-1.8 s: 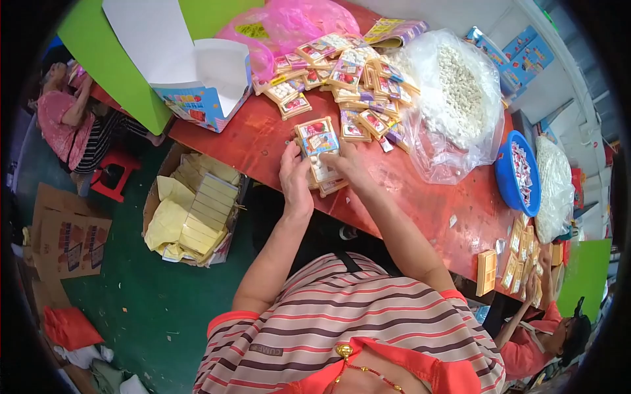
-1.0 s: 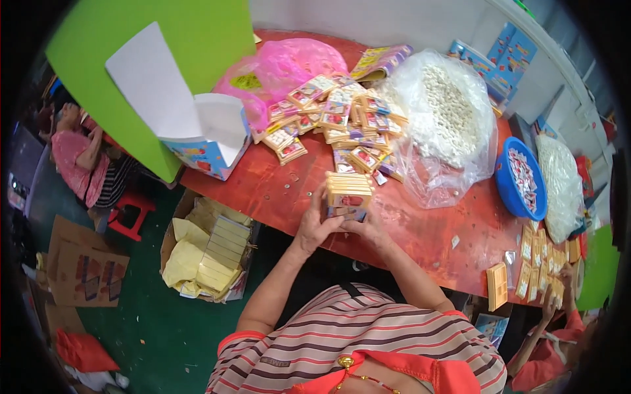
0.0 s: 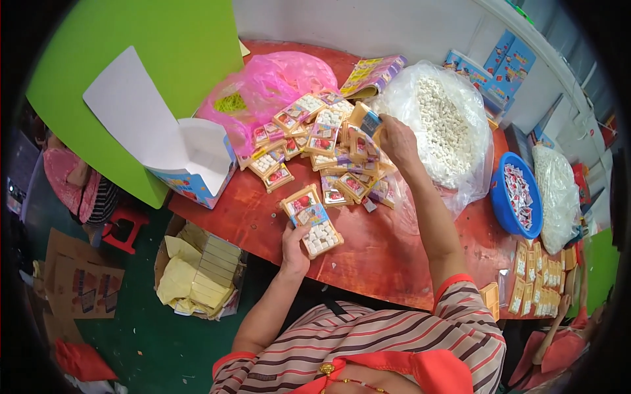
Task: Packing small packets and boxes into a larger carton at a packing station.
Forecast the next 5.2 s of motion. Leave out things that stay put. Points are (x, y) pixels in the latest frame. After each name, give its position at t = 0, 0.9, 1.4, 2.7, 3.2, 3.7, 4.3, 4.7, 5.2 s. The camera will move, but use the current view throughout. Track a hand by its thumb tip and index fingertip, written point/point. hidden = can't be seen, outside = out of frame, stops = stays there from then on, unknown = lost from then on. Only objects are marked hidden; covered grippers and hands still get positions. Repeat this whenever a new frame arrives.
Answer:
blue display carton with white lid: (192, 163) (192, 163) (192, 163) (192, 163) (192, 163) (193, 164) (208, 213) (240, 211) (249, 209)
stack of blue-label candy packs: (312, 222) (322, 226) (321, 226) (343, 239) (338, 233) (332, 223) (191, 161) (236, 213) (231, 216)
left hand: (308, 225)/(307, 211) (324, 226)/(321, 210) (318, 225)/(313, 210) (343, 262)/(329, 222) (339, 253)/(336, 221) (177, 177)/(174, 149) (248, 232)/(249, 225) (257, 278)/(255, 271) (209, 231)/(207, 213)
right hand: (384, 130)/(384, 123) (339, 222)/(342, 192) (349, 212)/(350, 195) (342, 261)/(344, 215) (335, 258)/(333, 224) (346, 240)/(331, 213) (234, 172)/(232, 131) (257, 212)/(255, 193) (253, 224)/(258, 202)

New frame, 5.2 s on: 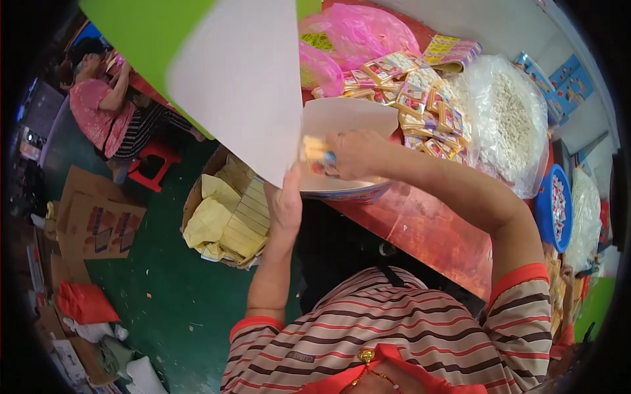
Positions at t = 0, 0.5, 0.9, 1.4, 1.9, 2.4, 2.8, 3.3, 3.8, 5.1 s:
blue display carton with white lid: (335, 153) (349, 157) (351, 157) (341, 157) (342, 164) (345, 154) (348, 156) (355, 151) (355, 152) (337, 148)
stack of blue-label candy packs: (319, 156) (353, 167) (347, 173) (331, 171) (333, 167) (333, 167) (333, 167) hidden hidden hidden
pink-label candy packs: hidden hidden hidden (398, 66) (388, 71) (387, 58) (393, 110) (342, 161) (349, 164) (331, 155)
left hand: (296, 168)/(292, 147) (319, 172)/(312, 155) (309, 173)/(324, 158) (294, 185)/(284, 162) (292, 193)/(278, 174) (301, 182)/(287, 164) (327, 182)/(298, 156) (346, 184)/(315, 156) (349, 185)/(317, 153) (278, 172)/(262, 152)
right hand: (333, 169)/(340, 147) (339, 166)/(337, 171) (332, 176)/(348, 182) (321, 168)/(352, 166) (395, 84)/(379, 60) (392, 74)/(389, 48) (400, 97)/(371, 105) (321, 161)/(315, 142) (341, 163)/(358, 162) (396, 128)/(376, 99)

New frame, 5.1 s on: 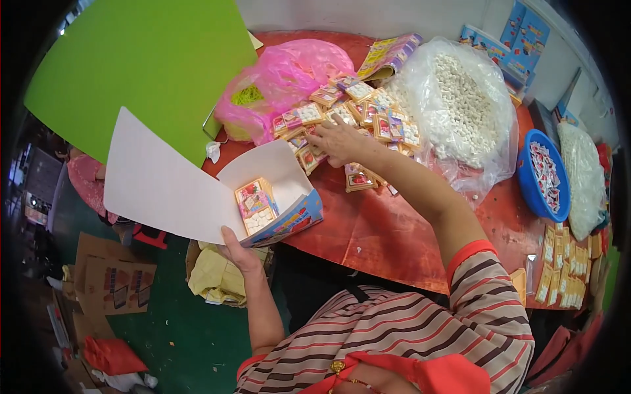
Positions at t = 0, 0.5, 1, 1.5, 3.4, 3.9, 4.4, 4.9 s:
stack of pink- and purple-label candy packs: (315, 153) (365, 151) (355, 200) (351, 214) (365, 207) (366, 209) (374, 206) (372, 204)
purple-label candy pack: hidden hidden hidden hidden (355, 143) (355, 143) (351, 141) (348, 125)
left hand: (221, 228)/(212, 213) (348, 260)/(324, 222) (345, 185)/(359, 172) (342, 202)/(354, 187) (363, 199)/(358, 177) (361, 202)/(365, 183) (344, 196)/(363, 180) (344, 194)/(364, 179)
right hand: (334, 157)/(306, 136) (362, 143)/(348, 149) (333, 141)/(335, 125) (322, 106)/(317, 94) (386, 182)/(372, 167) (376, 201)/(378, 177) (368, 150)/(362, 132) (361, 126)/(363, 122)

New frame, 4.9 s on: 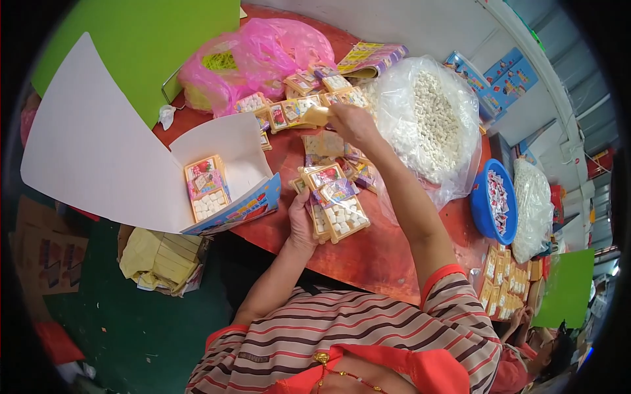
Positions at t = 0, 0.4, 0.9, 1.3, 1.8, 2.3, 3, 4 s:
stack of pink- and purple-label candy packs: (331, 201) (330, 201) (343, 215) (359, 223) (363, 220) (364, 218) (352, 226) (368, 221)
purple-label candy pack: (319, 115) (363, 165) (358, 212) hidden hidden hidden hidden hidden
left hand: (304, 187)/(325, 174) (310, 187)/(328, 175) (346, 210)/(345, 188) (348, 206)/(350, 189) (358, 209)/(350, 190) (362, 219)/(352, 194) (349, 215)/(349, 197) (327, 233)/(314, 202)
right hand: (332, 119)/(334, 115) (367, 158)/(372, 154) (361, 208)/(361, 190) (368, 224)/(367, 200) (361, 236)/(382, 194) (367, 231)/(385, 194) (373, 223)/(366, 209) (368, 238)/(389, 193)

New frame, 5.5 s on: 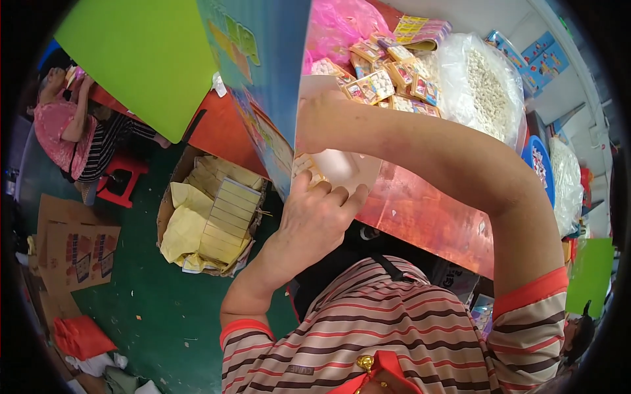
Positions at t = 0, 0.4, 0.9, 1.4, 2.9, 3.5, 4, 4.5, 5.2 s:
blue display carton with white lid: (330, 153) (346, 140) (321, 135) (317, 132) (293, 132) (292, 136) (307, 139) (311, 136) (284, 143)
stack of pink- and purple-label candy packs: hidden (355, 153) (338, 140) (329, 139) (318, 137) (320, 139) (317, 140) (330, 135) (333, 141)
left hand: (340, 209)/(359, 189) (352, 205)/(376, 188) (348, 204)/(378, 185) (339, 201)/(360, 173) (307, 152)/(297, 139) (309, 150)/(297, 136) (364, 182)/(359, 181) (366, 159)/(357, 156) (317, 165)/(321, 128)
right hand: (324, 135)/(321, 125) (328, 140)/(322, 131) (327, 143)/(323, 142) (320, 139)/(312, 134) (329, 137)/(333, 141) (334, 143)/(345, 161) (326, 139)/(335, 162) (352, 131)/(352, 147) (575, 258)/(559, 263)

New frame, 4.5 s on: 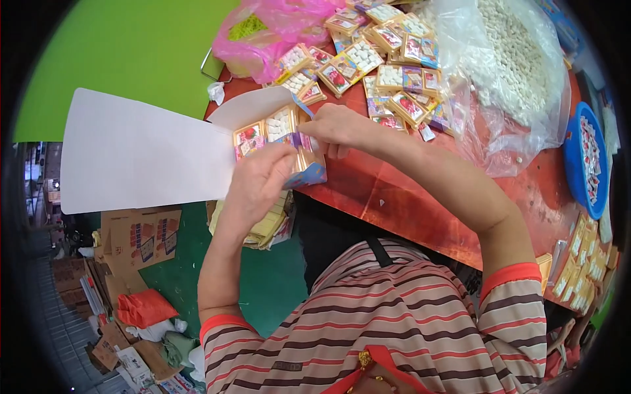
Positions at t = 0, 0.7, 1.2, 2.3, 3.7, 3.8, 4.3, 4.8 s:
blue display carton with white lid: (271, 141) (266, 145) (272, 144) (258, 151) (255, 156) (254, 157) (258, 155) (268, 149)
purple-label candy packs: (408, 80) (408, 80) (408, 80) (395, 102) (323, 130) (323, 129) (303, 138) (305, 137)
left hand: (295, 163)/(295, 159) (291, 162)/(290, 127) (273, 149)/(267, 116) (376, 123)/(388, 100) (287, 214)/(278, 199) (286, 214)/(277, 198) (278, 210)/(280, 200) (256, 169)/(253, 143)
right hand: (301, 130)/(313, 142) (495, 379)/(447, 371) (393, 229)/(388, 210) (405, 118)/(398, 82) (306, 127)/(309, 123) (309, 126)/(314, 122) (292, 140)/(307, 148) (317, 132)/(307, 123)

